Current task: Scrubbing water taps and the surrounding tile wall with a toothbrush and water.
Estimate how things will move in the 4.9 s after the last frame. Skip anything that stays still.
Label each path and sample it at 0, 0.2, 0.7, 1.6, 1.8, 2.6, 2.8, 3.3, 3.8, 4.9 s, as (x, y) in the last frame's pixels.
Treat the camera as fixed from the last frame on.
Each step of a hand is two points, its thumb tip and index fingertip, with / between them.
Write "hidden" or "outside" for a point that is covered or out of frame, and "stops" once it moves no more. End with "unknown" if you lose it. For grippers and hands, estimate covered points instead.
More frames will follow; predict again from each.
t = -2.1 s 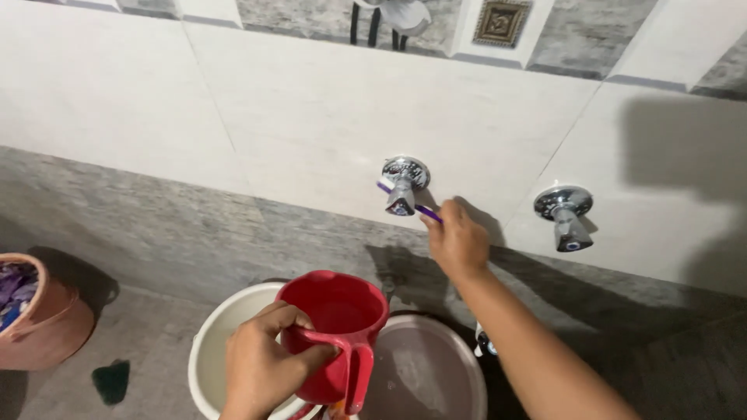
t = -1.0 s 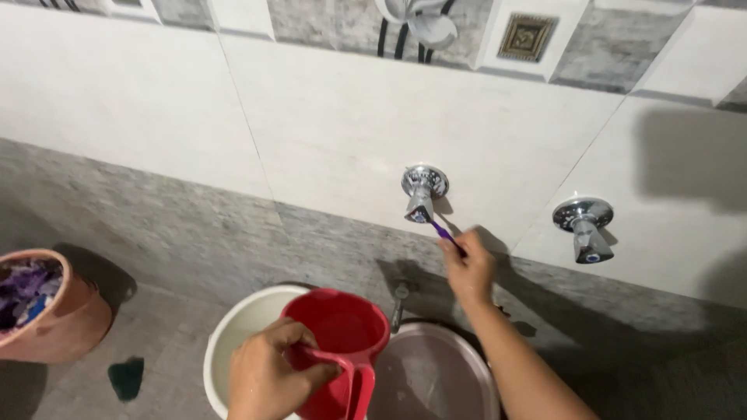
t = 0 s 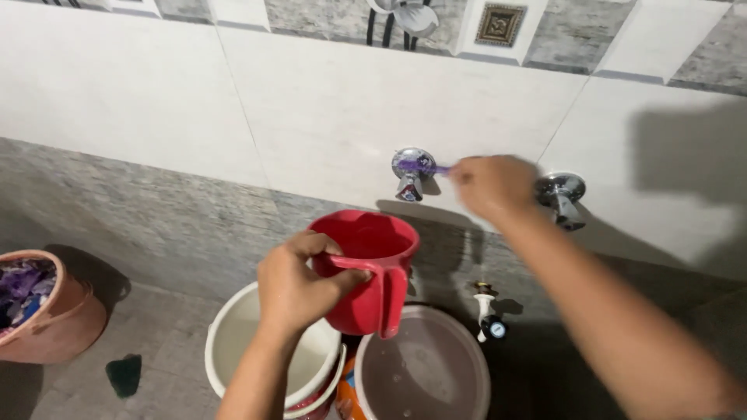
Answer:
red plastic mug: (364, 268) (356, 291) (362, 285) (304, 301) (309, 308) (332, 319) (334, 322) (334, 329) (344, 335) (338, 330)
purple toothbrush: (433, 169) (420, 175) (413, 194) (413, 172) (400, 185) (426, 213) (421, 205) (428, 208) (449, 190) (455, 190)
left hand: (362, 276)/(335, 263) (349, 289)/(329, 277) (352, 263)/(331, 255) (310, 307)/(281, 298) (319, 310)/(287, 302) (335, 332)/(307, 318) (337, 335)/(309, 321) (335, 347)/(310, 327) (346, 346)/(319, 333) (339, 347)/(315, 333)
right hand: (456, 168)/(458, 175) (436, 181)/(447, 194) (430, 198)/(439, 197) (423, 182)/(430, 176) (433, 182)/(433, 183) (445, 218)/(455, 218) (444, 218)/(454, 215) (440, 209)/(453, 207) (451, 201)/(464, 196) (457, 198)/(469, 197)

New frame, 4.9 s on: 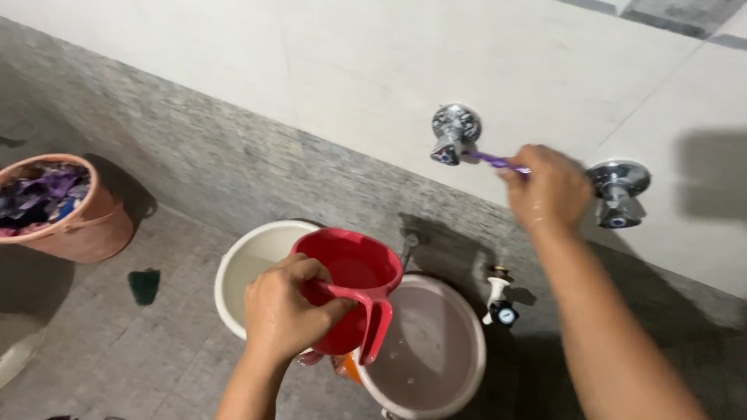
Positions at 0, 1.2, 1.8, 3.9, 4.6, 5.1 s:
red plastic mug: (347, 287) (332, 302) (398, 326) hidden (281, 344) (268, 351)
purple toothbrush: (496, 161) (465, 133) (414, 239) hidden (363, 346) hidden
left hand: (345, 304)/(323, 287) (327, 314)/(309, 293) (363, 271)/(354, 265) unknown
right hand: (496, 171)/(510, 171) (502, 145)/(505, 156) (424, 262)/(415, 271) (446, 331)/(437, 327) (325, 281)/(314, 285) (301, 281)/(300, 302)

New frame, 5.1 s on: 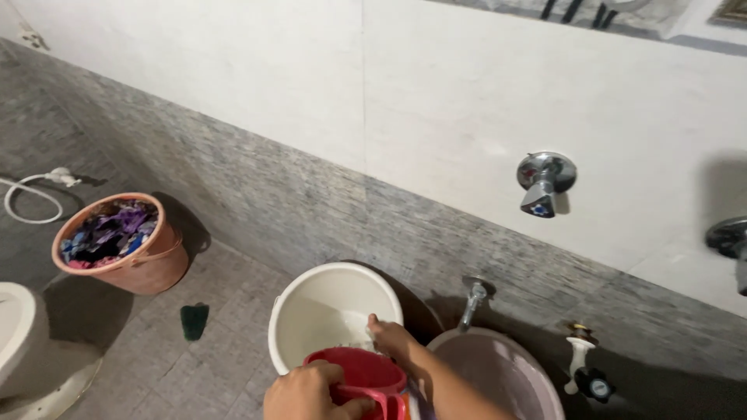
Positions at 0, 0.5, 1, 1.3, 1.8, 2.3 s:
red plastic mug: (360, 380) (401, 358) (704, 328) (683, 294) (689, 356) outside
left hand: (363, 409)/(338, 388) (397, 391)/(369, 360) (514, 171)/(520, 195) (542, 171)/(565, 199) (552, 197)/(536, 203) (635, 114)/(595, 32)
right hand: (370, 312)/(367, 334) (472, 386)/(448, 356) (695, 275)/(712, 273) (722, 334)/(744, 326) (681, 322)/(715, 325) outside

